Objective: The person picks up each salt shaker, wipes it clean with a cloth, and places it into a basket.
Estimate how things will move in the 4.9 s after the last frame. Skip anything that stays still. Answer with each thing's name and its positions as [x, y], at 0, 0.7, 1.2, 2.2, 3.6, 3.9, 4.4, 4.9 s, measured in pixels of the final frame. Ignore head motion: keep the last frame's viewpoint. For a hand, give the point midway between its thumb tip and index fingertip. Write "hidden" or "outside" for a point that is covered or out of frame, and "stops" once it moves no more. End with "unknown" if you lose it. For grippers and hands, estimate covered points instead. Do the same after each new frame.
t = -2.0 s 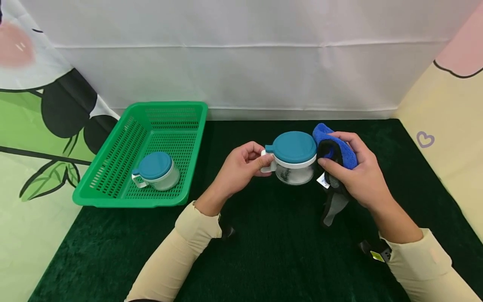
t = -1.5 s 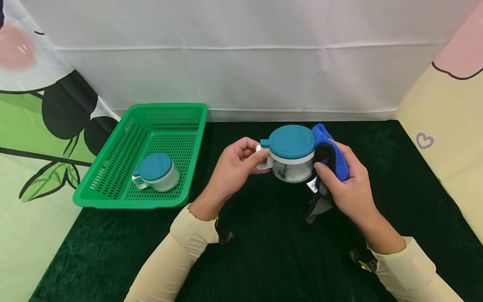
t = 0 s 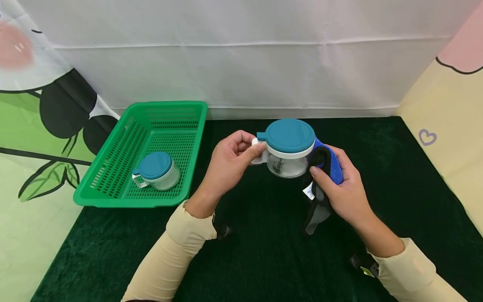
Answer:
glass salt jar with teal lid: [289, 148] [290, 145] [291, 141] [291, 141] [292, 144] [297, 148] [298, 160] [300, 162]
blue and gray cloth: [323, 174] [314, 172] [311, 165] [303, 168] [318, 164] [335, 161] [335, 176] [339, 174]
left hand: [255, 145] [259, 143] [264, 147] [263, 148] [262, 148] [262, 151] [264, 161] [266, 165]
right hand: [310, 157] [299, 173] [294, 168] [287, 174] [303, 166] [322, 144] [321, 153] [322, 151]

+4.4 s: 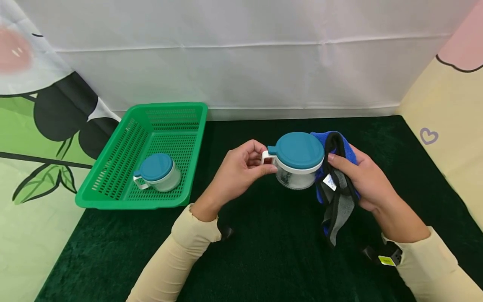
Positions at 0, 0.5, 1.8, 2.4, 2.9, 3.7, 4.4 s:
glass salt jar with teal lid: [299, 160] [301, 162] [302, 185] [302, 189] [310, 195] [315, 205] [314, 199]
blue and gray cloth: [336, 176] [339, 174] [345, 172] [348, 180] [344, 177] [342, 176] [347, 173]
left hand: [264, 161] [267, 165] [266, 182] [266, 184] [271, 188] [280, 196] [278, 188]
right hand: [322, 153] [322, 151] [313, 157] [312, 163] [305, 168] [304, 174] [314, 168]

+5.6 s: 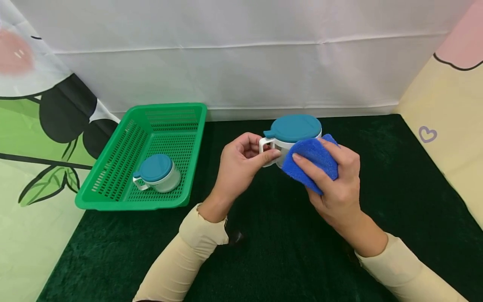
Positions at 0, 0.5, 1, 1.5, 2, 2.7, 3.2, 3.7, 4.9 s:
glass salt jar with teal lid: [292, 138] [284, 142] [296, 158] [298, 168] [297, 173] [290, 150] [301, 168] [298, 173] [298, 168]
blue and gray cloth: [311, 164] [310, 185] [335, 169] [337, 154] [299, 143] [329, 153] [334, 148] [298, 144] [332, 150]
left hand: [265, 148] [255, 147] [263, 163] [264, 171] [269, 167] [259, 155] [265, 168] [271, 166] [264, 168]
right hand: [293, 166] [295, 179] [323, 141] [301, 138] [278, 150] [312, 137] [304, 134] [279, 154] [300, 134]

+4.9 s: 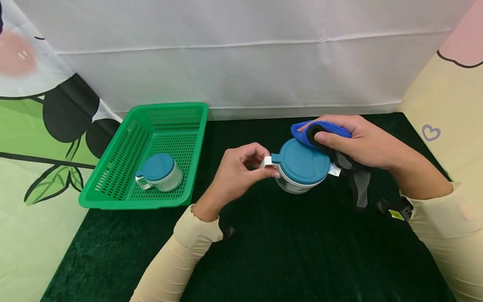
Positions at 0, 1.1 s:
glass salt jar with teal lid: [302, 166] [283, 146]
blue and gray cloth: [336, 148] [311, 165]
left hand: [267, 166] [257, 151]
right hand: [304, 132] [290, 173]

